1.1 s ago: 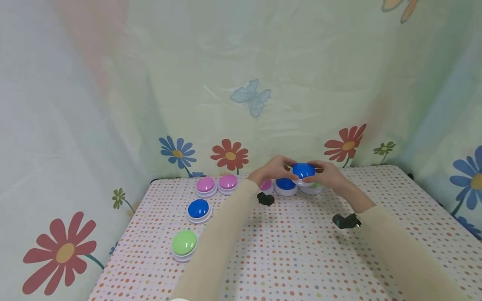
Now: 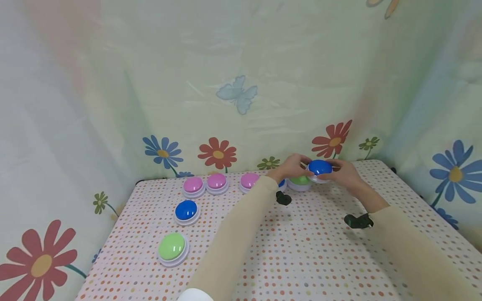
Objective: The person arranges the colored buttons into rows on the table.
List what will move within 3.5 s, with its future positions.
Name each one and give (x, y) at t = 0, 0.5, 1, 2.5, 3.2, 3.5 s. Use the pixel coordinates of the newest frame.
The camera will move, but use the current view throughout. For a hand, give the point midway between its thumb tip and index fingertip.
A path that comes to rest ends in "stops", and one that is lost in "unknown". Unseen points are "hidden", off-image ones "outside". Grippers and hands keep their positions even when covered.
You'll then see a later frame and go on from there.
left hand: (324, 169) (331, 171) (332, 175) (330, 178) (302, 167) (277, 166)
right hand: (333, 168) (339, 170) (340, 173) (338, 178) (339, 174) (333, 166)

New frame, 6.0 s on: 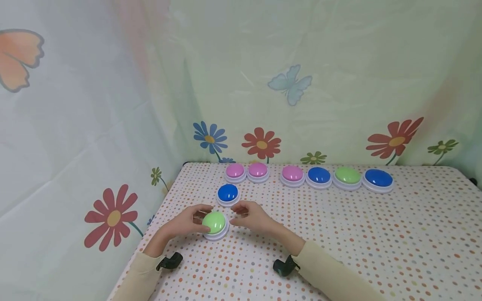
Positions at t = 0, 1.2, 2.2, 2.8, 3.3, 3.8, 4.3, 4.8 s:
green dome button with white base: (215, 225) (225, 225) (263, 207) (282, 200) (289, 197) stops
left hand: (222, 219) (233, 223) (273, 205) (292, 197) (300, 196) stops
right hand: (241, 215) (237, 222) (276, 206) (295, 197) (301, 195) stops

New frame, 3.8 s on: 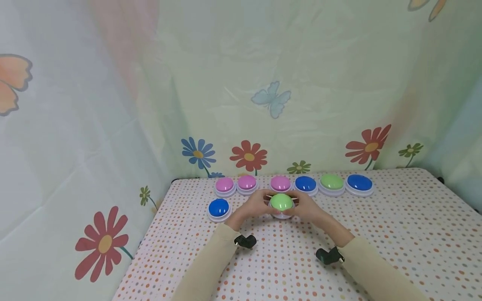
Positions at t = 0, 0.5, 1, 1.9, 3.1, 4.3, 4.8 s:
left hand: (291, 203) (293, 203) (293, 203) (292, 204) (273, 188) (221, 205) (223, 207)
right hand: (294, 202) (295, 202) (294, 202) (294, 202) (284, 192) (235, 204) (233, 206)

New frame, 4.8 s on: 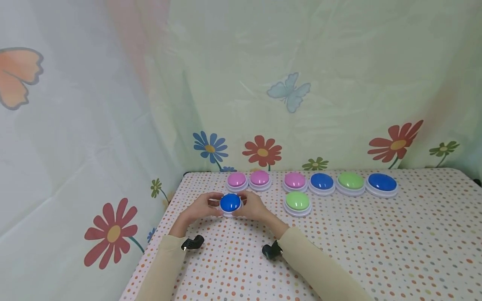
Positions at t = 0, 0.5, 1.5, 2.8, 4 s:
blue dome button with white base: (230, 204) (231, 204) (263, 196) (310, 192) (329, 197)
left hand: (235, 204) (237, 203) (271, 193) (317, 190) (337, 194)
right hand: (245, 203) (244, 202) (278, 194) (327, 190) (347, 194)

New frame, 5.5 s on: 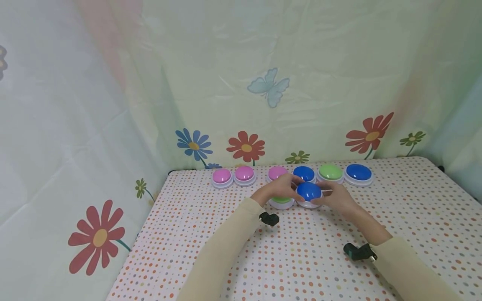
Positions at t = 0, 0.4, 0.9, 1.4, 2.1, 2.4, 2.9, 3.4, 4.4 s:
left hand: (316, 192) (316, 193) (316, 193) (315, 193) (297, 182) (275, 179) (250, 175) (247, 173) (251, 175)
right hand: (325, 191) (325, 193) (325, 194) (325, 194) (316, 178) (295, 173) (269, 171) (261, 170) (258, 172)

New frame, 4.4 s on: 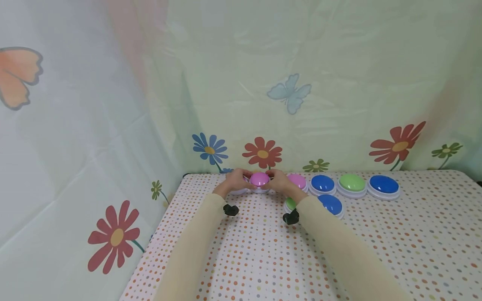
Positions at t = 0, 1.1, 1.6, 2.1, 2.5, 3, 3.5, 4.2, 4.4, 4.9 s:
pink dome button with white base: (259, 181) (267, 173) (286, 173) (315, 179) (333, 185) (353, 192) (363, 199) (364, 205) stops
left hand: (266, 181) (274, 173) (293, 172) (320, 178) (340, 184) (358, 190) (369, 198) (369, 203) stops
right hand: (274, 179) (281, 172) (300, 171) (329, 178) (349, 184) (369, 191) (379, 198) (380, 203) stops

